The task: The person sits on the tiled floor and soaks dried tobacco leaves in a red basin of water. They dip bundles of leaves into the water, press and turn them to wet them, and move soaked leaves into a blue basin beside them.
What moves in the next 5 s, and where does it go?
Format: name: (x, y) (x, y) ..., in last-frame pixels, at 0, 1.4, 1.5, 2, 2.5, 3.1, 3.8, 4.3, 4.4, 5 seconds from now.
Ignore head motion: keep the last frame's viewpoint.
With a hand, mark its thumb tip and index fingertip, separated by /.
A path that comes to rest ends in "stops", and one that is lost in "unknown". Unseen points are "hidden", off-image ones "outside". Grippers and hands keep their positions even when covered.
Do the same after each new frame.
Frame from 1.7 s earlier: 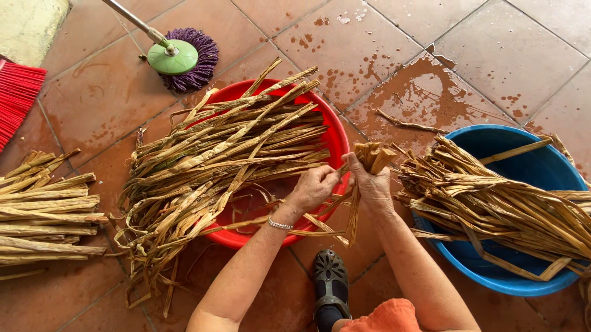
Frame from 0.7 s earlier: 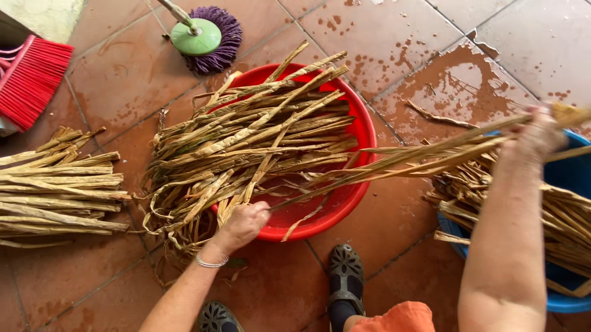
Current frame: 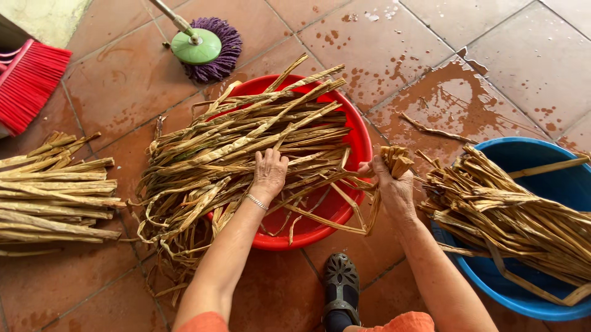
thick bundle of dried leaves: (380, 180) (398, 179) (409, 177) (429, 171) (432, 162) (373, 188) (357, 191) (399, 174) (411, 171) (433, 158)
left hand: (280, 164)/(283, 162) (367, 188)/(363, 191) (360, 196)/(356, 199) (297, 221)/(291, 228) (288, 221)/(283, 219) (274, 171)/(275, 170) (344, 182)/(352, 175) (328, 211)/(321, 219) (319, 216)/(312, 223) (258, 227)/(260, 231)
right hand: (376, 157)/(370, 164) (439, 142)/(431, 147) (466, 137)/(460, 141) (548, 133)/(540, 138) (555, 111)/(546, 119) (365, 168)/(368, 168) (352, 173)/(347, 172) (437, 137)/(429, 140) (459, 129)/(450, 133) (558, 113)/(544, 117)

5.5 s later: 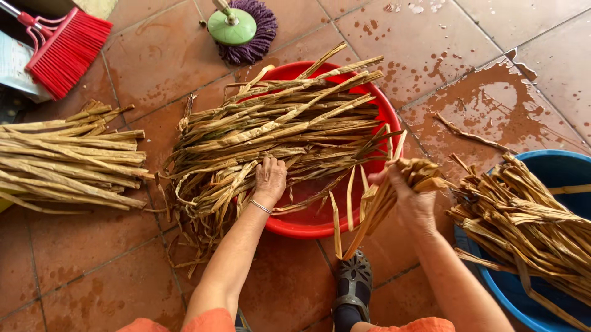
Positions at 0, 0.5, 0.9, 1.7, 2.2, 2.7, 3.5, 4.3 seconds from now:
thick bundle of dried leaves: (383, 194) (378, 201) (388, 191) (377, 196) (437, 167) (465, 165) (437, 154) (326, 192)
left hand: (282, 172)/(279, 166) (279, 187)/(281, 185) (319, 203)/(320, 199) (362, 190)/(365, 202) (333, 211)/(333, 225) (284, 222)/(282, 236) (401, 204)/(375, 120) (296, 204)/(305, 188)
right hand: (397, 161)/(393, 164) (374, 174)/(372, 173) (387, 165)/(384, 162) (390, 163)/(383, 167) (501, 124)/(490, 126) outside (539, 71)/(510, 92) (340, 163)/(351, 157)

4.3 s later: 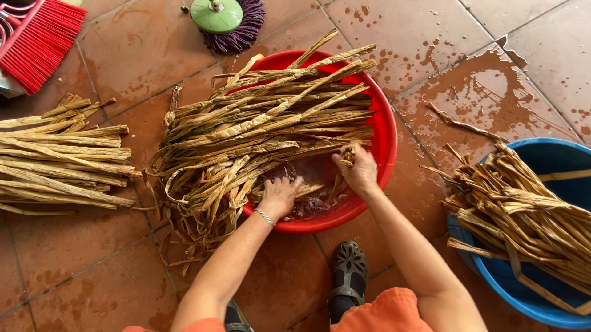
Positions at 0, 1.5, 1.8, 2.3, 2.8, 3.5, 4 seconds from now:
thick bundle of dried leaves: (319, 184) (347, 180) (344, 183) (343, 182) (347, 181) (332, 160) (323, 106)
left hand: (289, 197)/(298, 181) (357, 189)/(359, 179) (359, 186)/(358, 178) (368, 192)/(367, 177) (359, 190)/(360, 177) (345, 162)/(339, 160) (338, 131)/(329, 126)
right hand: (333, 155)/(344, 148) (355, 170)/(360, 137) (359, 150)/(351, 134) (362, 166)/(363, 140) (371, 134)/(366, 129) (349, 99)/(347, 122) outside/(370, 14)

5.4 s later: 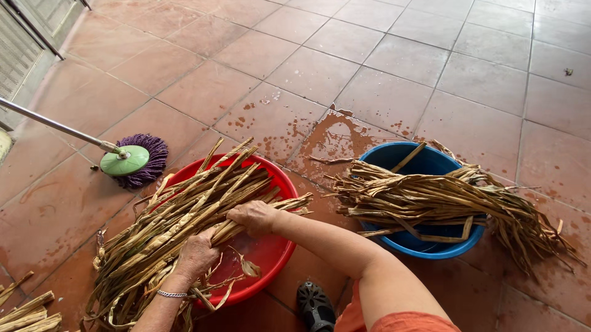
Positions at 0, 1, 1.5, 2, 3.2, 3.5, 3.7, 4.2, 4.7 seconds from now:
thick bundle of dried leaves: (226, 231) (475, 210) (433, 178) (365, 185) stops
thin bundle of dried leaves: hidden hidden hidden (198, 254) (233, 254) (231, 246) (249, 238) (297, 211) (321, 206)
left hand: (215, 245)/(217, 232) (216, 269)/(214, 258) (217, 272)/(214, 265) (202, 251)/(203, 250) (275, 226)/(279, 231) (272, 222)/(274, 229) (272, 228)/(267, 232) (246, 246)/(242, 252) (224, 275)/(226, 279)
right hand: (244, 231)/(231, 220) (473, 188)/(469, 189) (458, 166)/(454, 170) (429, 184)/(418, 199) (276, 217)/(265, 217) (284, 194)/(275, 201) (299, 175)/(294, 183) (379, 143)/(377, 145) (412, 135)/(403, 135)

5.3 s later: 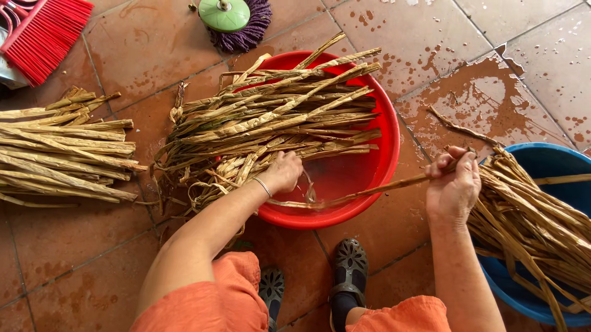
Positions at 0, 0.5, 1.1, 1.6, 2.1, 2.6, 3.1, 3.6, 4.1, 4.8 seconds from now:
thin bundle of dried leaves: (369, 192) (344, 201) (314, 201) (328, 212) (340, 198) (353, 187) (362, 179) (408, 175) (416, 164) (362, 209)
left hand: (287, 178)/(290, 176) (176, 75)/(176, 73) (204, 130)/(209, 136) (311, 173)/(311, 172) (348, 190)/(349, 188) (348, 185)/(344, 196) (336, 193)/(322, 197) (294, 202)/(283, 203) (255, 196)/(257, 198) (306, 158)/(312, 147)
right hand: (474, 151)/(455, 151) (441, 152)/(437, 152) (393, 162)/(382, 160) (378, 181)/(370, 177) (364, 174)/(354, 168) (388, 162)/(378, 164) (476, 142)/(470, 141) outside outside (389, 168)/(388, 164)

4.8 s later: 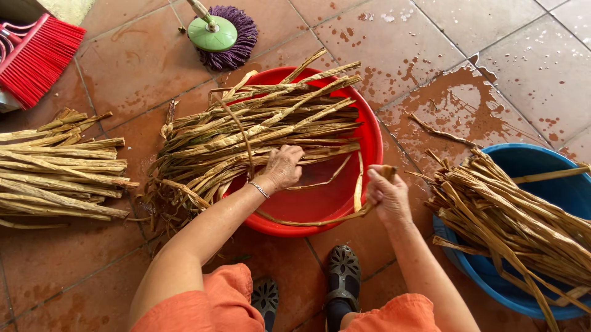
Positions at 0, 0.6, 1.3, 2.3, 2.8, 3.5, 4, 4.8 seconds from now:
thin bundle of dried leaves: (351, 214) (352, 206) (369, 191) (432, 183) (427, 199) (379, 210) (356, 203) (408, 185)
left hand: (295, 168)/(301, 157) (351, 182)/(352, 180) (348, 196)/(340, 197) (276, 210)/(268, 216) (323, 187)/(328, 179) (345, 177)/(351, 165) (358, 182)/(360, 190) (290, 212)/(281, 214)
right hand: (374, 173)/(373, 170) (362, 179)/(357, 171) (427, 166)/(418, 168) outside/(581, 159) (539, 176)/(517, 176) (409, 171)/(406, 166) (372, 173)/(359, 171) (518, 175)/(508, 174)

